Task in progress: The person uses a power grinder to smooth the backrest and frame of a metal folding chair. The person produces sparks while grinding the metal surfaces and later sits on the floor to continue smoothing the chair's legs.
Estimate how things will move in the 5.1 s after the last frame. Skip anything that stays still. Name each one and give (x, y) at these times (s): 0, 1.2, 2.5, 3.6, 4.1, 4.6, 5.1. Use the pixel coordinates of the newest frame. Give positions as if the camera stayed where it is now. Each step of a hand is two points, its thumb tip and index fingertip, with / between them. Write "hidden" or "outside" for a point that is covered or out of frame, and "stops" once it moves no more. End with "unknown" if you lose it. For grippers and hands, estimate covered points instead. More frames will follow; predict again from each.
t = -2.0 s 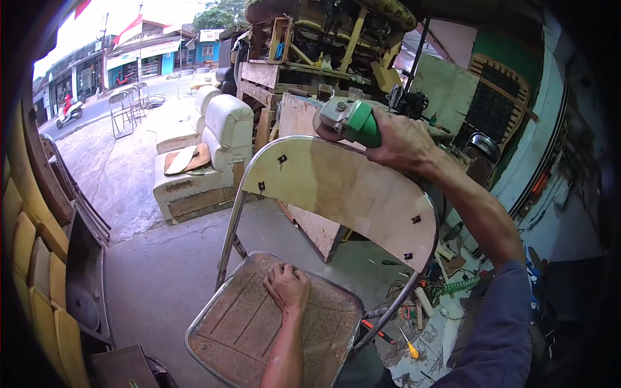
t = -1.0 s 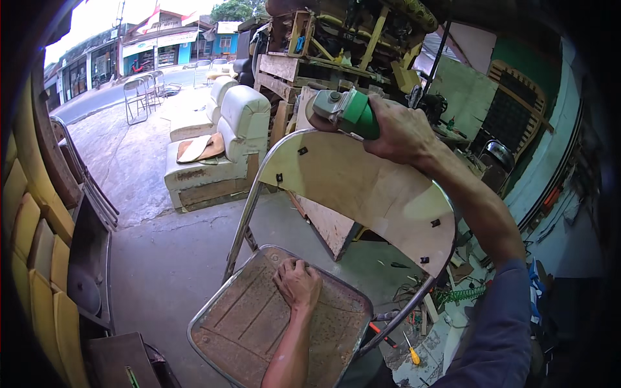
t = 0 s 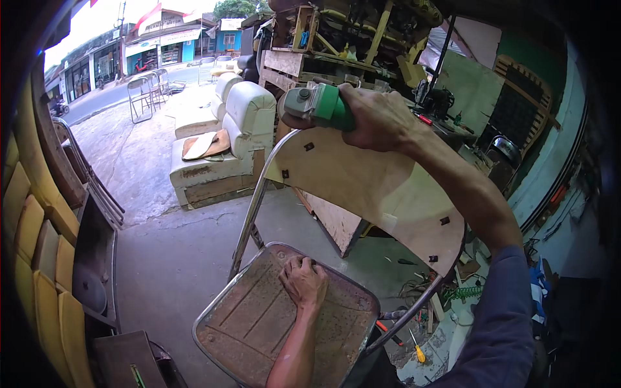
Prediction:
green angle grinder: (331, 108) (388, 115) (404, 124) (429, 139) (439, 145) (450, 151) (463, 160)
right hand: (351, 131)/(349, 98) (405, 141)/(405, 107) (419, 150)/(422, 114) (440, 166)/(448, 129) (448, 173)/(457, 135) (455, 180)/(466, 138) (470, 190)/(481, 153)

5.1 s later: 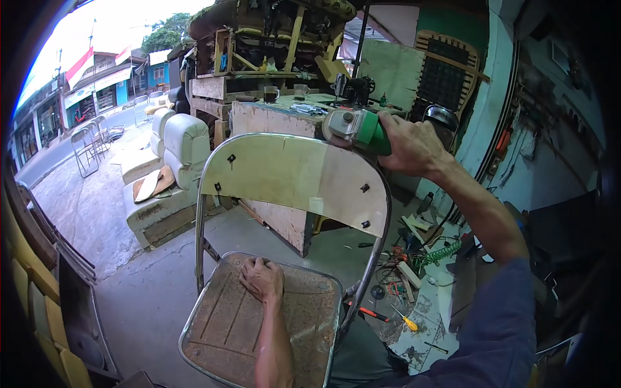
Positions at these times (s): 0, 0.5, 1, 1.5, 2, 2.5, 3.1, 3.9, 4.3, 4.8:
green angle grinder: (370, 132) (392, 142) (392, 140) (378, 134) (368, 134) (360, 126) (338, 123) (319, 119) (305, 117) (288, 111)
right hand: (384, 155)/(386, 120) (402, 167)/(409, 136) (405, 167)/(414, 137) (390, 162)/(399, 134) (383, 157)/(390, 125) (373, 152)/(383, 124) (352, 148)/(362, 120) (333, 144)/(339, 113) (318, 139)/(322, 107) (301, 136)/(309, 107)

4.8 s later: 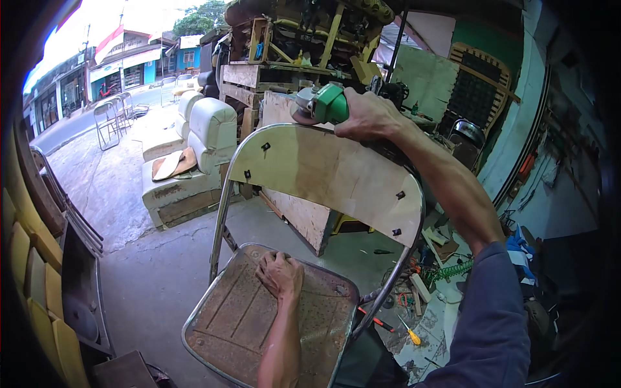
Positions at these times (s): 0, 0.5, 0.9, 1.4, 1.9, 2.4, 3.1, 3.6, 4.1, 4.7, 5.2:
green angle grinder: (331, 105) (324, 103) (372, 120) (421, 146) (430, 149) (432, 151) (431, 153) (417, 140) (395, 132) (445, 171) (452, 183)
right hand: (343, 132)/(352, 104) (338, 131)/(344, 97) (383, 147)/(392, 119) (428, 174)/(441, 145) (436, 179)/(452, 149) (438, 182)/(454, 154) (438, 184)/(455, 156) (425, 169)/(442, 142) (403, 161)/(418, 128) (448, 200)/(466, 169) (452, 213)/(472, 187)

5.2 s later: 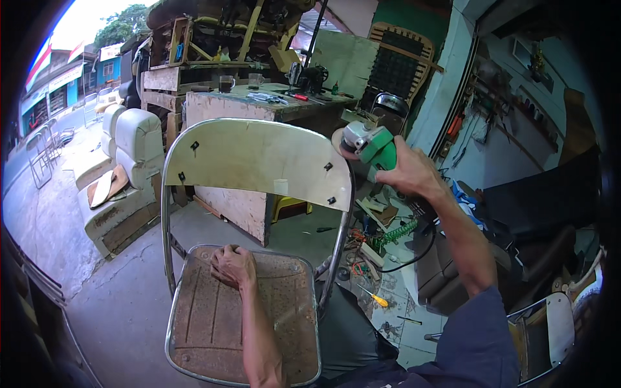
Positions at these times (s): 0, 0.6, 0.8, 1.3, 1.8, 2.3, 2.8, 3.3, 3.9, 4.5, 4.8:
green angle grinder: (378, 149) (376, 149) (384, 160) (382, 163) (379, 167) (375, 156) (383, 175) (375, 170) (366, 155) (359, 142) (359, 139)
right hand: (383, 176)/(398, 151) (377, 177)/(395, 152) (380, 181)/(398, 155) (380, 189)/(397, 163) (377, 188)/(395, 164) (375, 179)/(389, 150) (379, 197)/(398, 174) (377, 194)/(392, 172) (373, 172)/(388, 149) (366, 161)/(380, 137) (366, 162)/(379, 138)

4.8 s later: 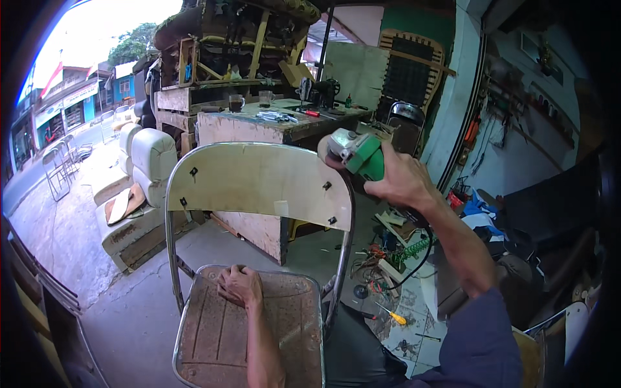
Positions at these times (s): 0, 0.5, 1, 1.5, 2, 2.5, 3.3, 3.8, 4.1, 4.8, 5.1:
green angle grinder: (366, 158) (347, 147) (348, 140) (393, 274) (381, 260) (364, 268) (325, 242) (280, 237) (269, 226) stops
metal folding chair with wooden backrest and rusty seat: (259, 181) (256, 181) (259, 183) (228, 185) (207, 189) (127, 206) (134, 244) (132, 239) stops
left hand: (242, 271)/(238, 269) (240, 270)/(237, 267) (238, 269)/(236, 267) (178, 320)/(174, 332) (174, 344)/(181, 352) (169, 382)/(178, 378) (256, 370)/(235, 367) (266, 235)/(279, 231) (258, 225)/(271, 221) (254, 228)/(267, 222) (251, 230)/(265, 224)
right hand: (373, 183)/(387, 155) (357, 170)/(370, 138) (355, 168)/(368, 141) (390, 274)/(388, 272) (387, 253)/(374, 255) (371, 262)/(357, 268) (323, 260)/(323, 239) (274, 249)/(280, 231) (264, 239)/(272, 223) (259, 241)/(272, 222) (256, 244)/(272, 223)

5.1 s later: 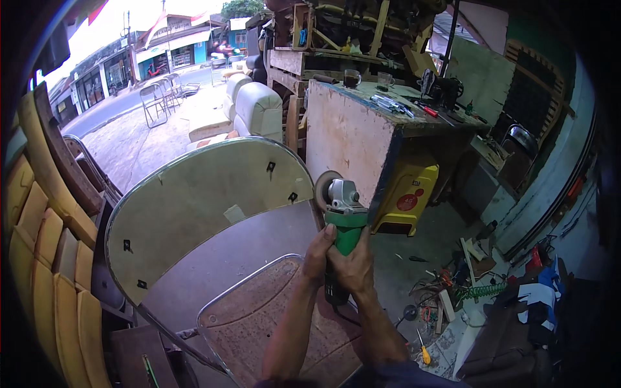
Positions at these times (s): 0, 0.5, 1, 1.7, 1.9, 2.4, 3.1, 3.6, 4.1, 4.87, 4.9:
green angle grinder: (346, 229) (341, 224) (341, 215) (347, 197) (343, 191) (342, 176) (329, 158) (338, 181) (337, 195) (333, 208) (331, 212)
left hand: (329, 227)/(348, 223) (324, 221)/(344, 217) (327, 209)/(346, 207) (327, 196)/(346, 191) (324, 193)/(344, 186) (324, 180)/(344, 173) (305, 162)/(330, 153) (317, 180)/(337, 175) (315, 196)/(336, 191) (310, 207)/(331, 204) (310, 208)/(331, 205)
right hand: (328, 244)/(354, 226) (323, 239)/(349, 219) (328, 230)/(351, 209) (333, 216)/(356, 193) (333, 210)/(356, 189) (333, 201)/(357, 176) (316, 183)/(340, 156) (326, 199)/(351, 178) (323, 214)/(349, 195) (319, 227)/(351, 202) (318, 227)/(350, 202)

